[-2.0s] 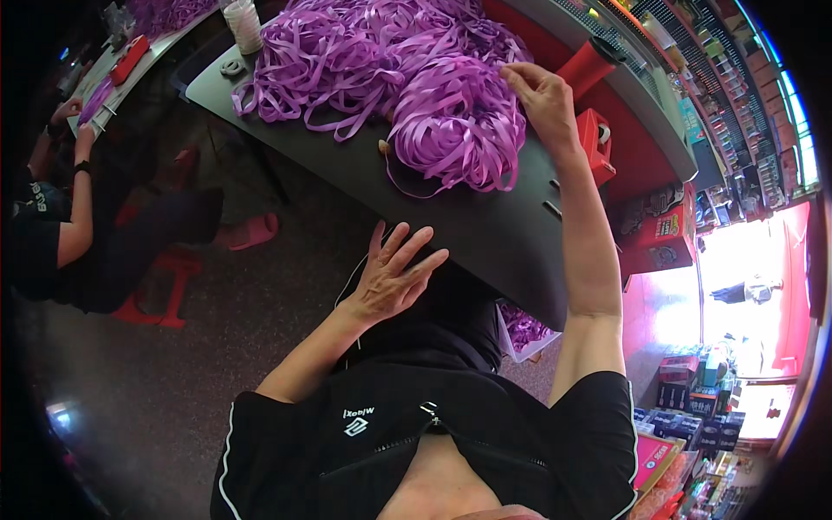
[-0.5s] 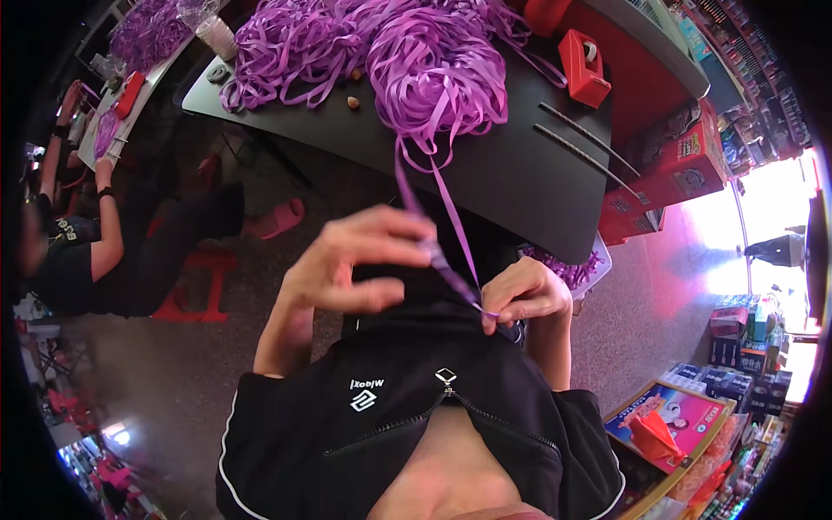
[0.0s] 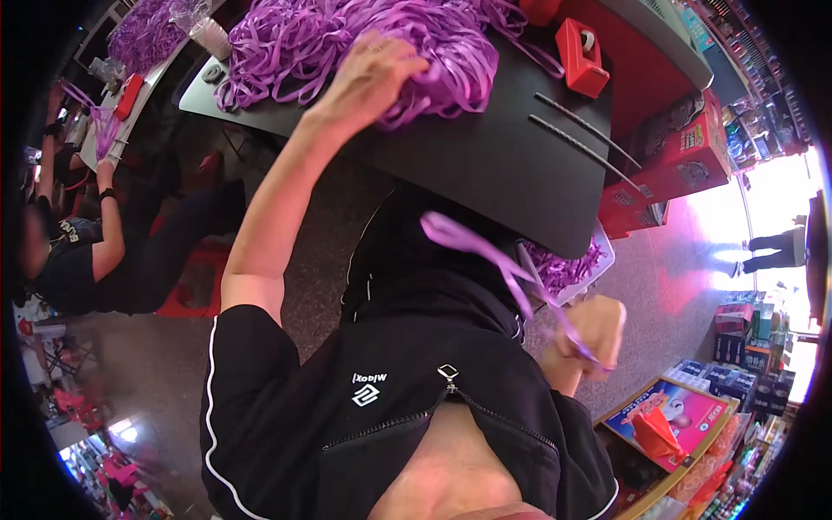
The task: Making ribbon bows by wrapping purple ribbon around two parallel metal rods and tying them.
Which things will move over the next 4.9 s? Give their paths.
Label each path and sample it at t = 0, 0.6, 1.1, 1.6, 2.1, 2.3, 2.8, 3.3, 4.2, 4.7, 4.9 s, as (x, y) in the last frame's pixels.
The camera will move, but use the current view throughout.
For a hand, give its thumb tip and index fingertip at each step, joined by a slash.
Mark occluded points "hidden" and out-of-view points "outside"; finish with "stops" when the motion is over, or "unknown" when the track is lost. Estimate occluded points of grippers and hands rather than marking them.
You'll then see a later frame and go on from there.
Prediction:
purple ribbon loop: (517, 276) (644, 264) (606, 281) (591, 268) (634, 203) (637, 172) (619, 153) (604, 160) (600, 161) (580, 176) (577, 175)
left hand: (397, 71)/(422, 63) (574, 237)/(614, 193) (607, 268)/(610, 264) (592, 264)/(601, 247) (570, 260)/(584, 250) (576, 232)/(588, 223) (621, 146)/(621, 138) (615, 146)/(612, 139) stops
right hand: (612, 368)/(600, 368) (659, 266)/(645, 260) (640, 285)/(625, 276) (603, 269)/(600, 257) (651, 185)/(651, 179) (644, 172)/(643, 164) (618, 162)/(615, 156) (617, 170)/(609, 163) (590, 176)/(587, 172) (555, 207)/(555, 202) (545, 214)/(544, 212)

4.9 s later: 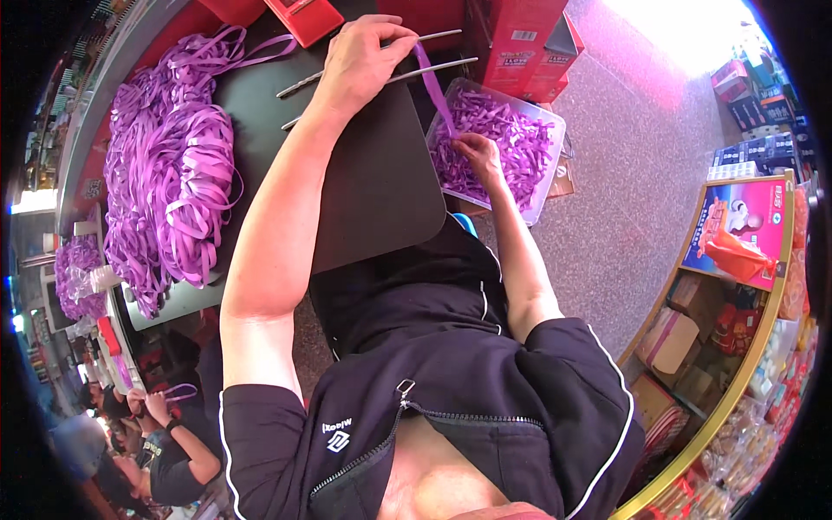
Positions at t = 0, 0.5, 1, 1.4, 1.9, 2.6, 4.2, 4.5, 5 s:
purple ribbon loop: (435, 91) (425, 95) (423, 94) (425, 89) (422, 85) (429, 96) (479, 162) (495, 170) (509, 102)
right hand: (454, 144)/(454, 141) (455, 132)/(452, 132) (446, 136)/(451, 135) (450, 122)/(447, 125) (452, 123)/(447, 125) (450, 148)/(452, 144) (522, 283)/(516, 283) (529, 314)/(530, 290) (687, 278)/(594, 200)

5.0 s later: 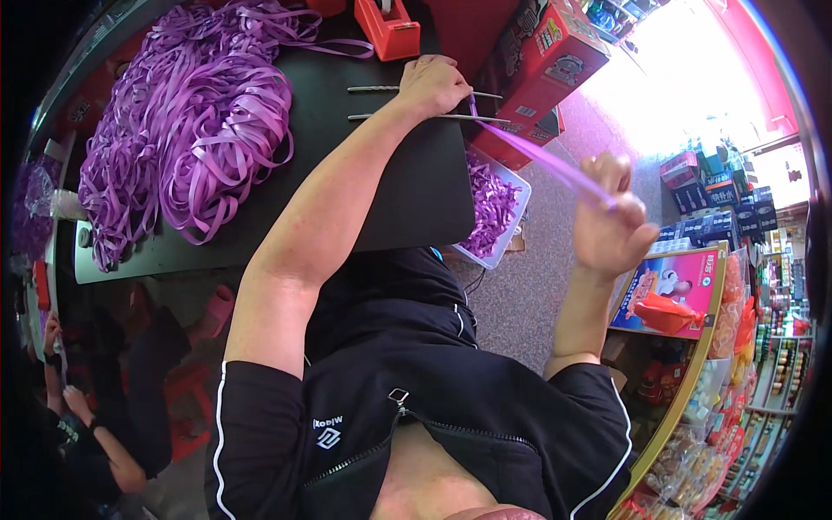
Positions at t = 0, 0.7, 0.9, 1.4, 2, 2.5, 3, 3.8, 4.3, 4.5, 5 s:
purple ribbon loop: (539, 156) (495, 42) (481, 49) (462, 89) (463, 124) (477, 155) (485, 142) (486, 146) (493, 106) (481, 83) (469, 90)
right hand: (654, 246)/(611, 205) outside outside (474, 27)/(441, 33) (464, 159)/(455, 152) (505, 224)/(489, 221) (535, 196)/(506, 190) (537, 205)/(521, 181) (578, 114)/(539, 89) (546, 36)/(511, 22) (509, 49)/(481, 38)

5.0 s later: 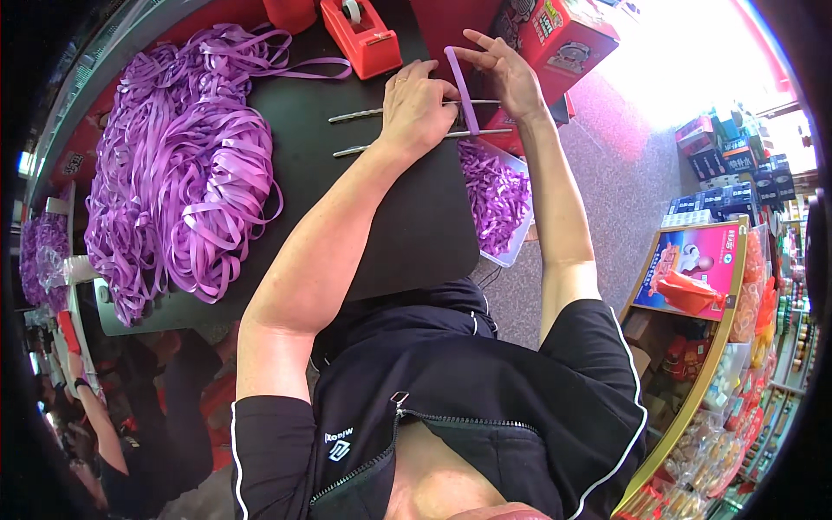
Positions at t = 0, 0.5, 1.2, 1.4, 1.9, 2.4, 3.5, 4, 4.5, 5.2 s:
purple ribbon loop: (463, 94) (464, 112) (485, 107) (498, 157) (474, 171) (487, 156) (465, 112) (464, 126) stops
left hand: (452, 106)/(454, 94) (450, 103)/(458, 86) (450, 105)/(459, 95) (451, 106)/(459, 96) (449, 103)/(457, 94) (451, 103)/(457, 94) (449, 105)/(454, 91) (448, 104)/(460, 93) (445, 86)/(451, 68) (432, 72)/(454, 91)
right hand: (502, 43)/(469, 32) (487, 72)/(458, 68) (586, 67)/(535, 42) (604, 193)/(548, 155) (525, 244)/(503, 217) (577, 219)/(540, 181) (488, 67)/(465, 59) (505, 153)/(484, 138) (504, 142)/(485, 146) (512, 127)/(494, 139)

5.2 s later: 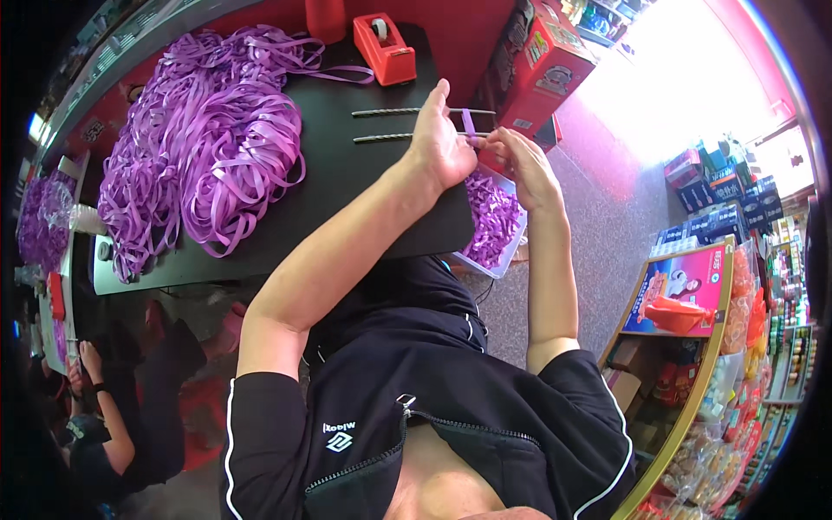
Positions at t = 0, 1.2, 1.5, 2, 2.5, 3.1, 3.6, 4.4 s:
piece of clear tape: hidden hidden hidden (406, 50) (410, 50) (411, 50) (430, 69) (487, 109)
right hand: (505, 130)/(489, 140) (400, 32)/(405, 40) (412, 20)/(418, 28) (420, 48)/(422, 58) (415, 56)/(416, 64) (416, 56)/(417, 66) (435, 67)/(433, 72) (495, 97)/(483, 108)

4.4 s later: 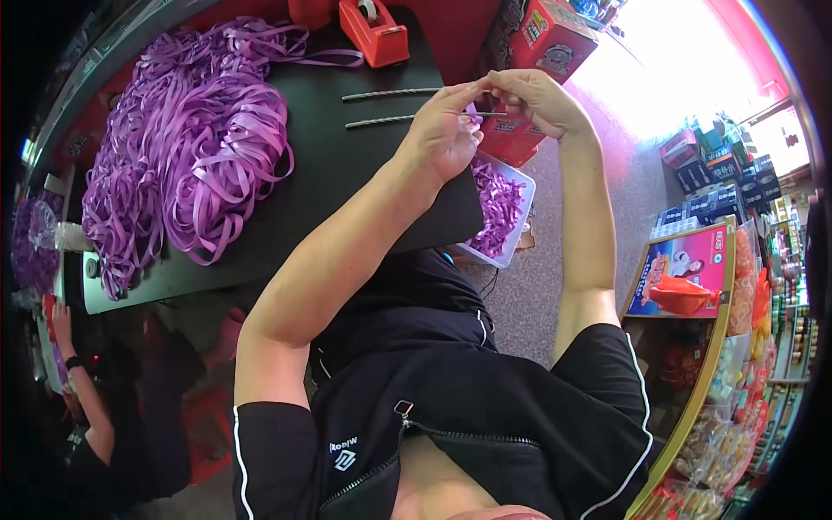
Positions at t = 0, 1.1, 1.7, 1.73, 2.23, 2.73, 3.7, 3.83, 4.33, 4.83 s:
piece of clear tape: (486, 88) (461, 100) (458, 101) (458, 101) (457, 104) hidden hidden hidden hidden hidden
left hand: (474, 86)/(470, 88) (447, 77)/(460, 73) (446, 76)/(462, 74) stops
right hand: (494, 76)/(481, 88) (473, 99)/(471, 105) (467, 103)/(474, 104) (466, 104)/(473, 104) (467, 99)/(472, 94) (471, 112)/(455, 108) (470, 108)/(456, 106) (474, 102)/(459, 106) (479, 95)/(470, 104) (499, 89)/(490, 107)

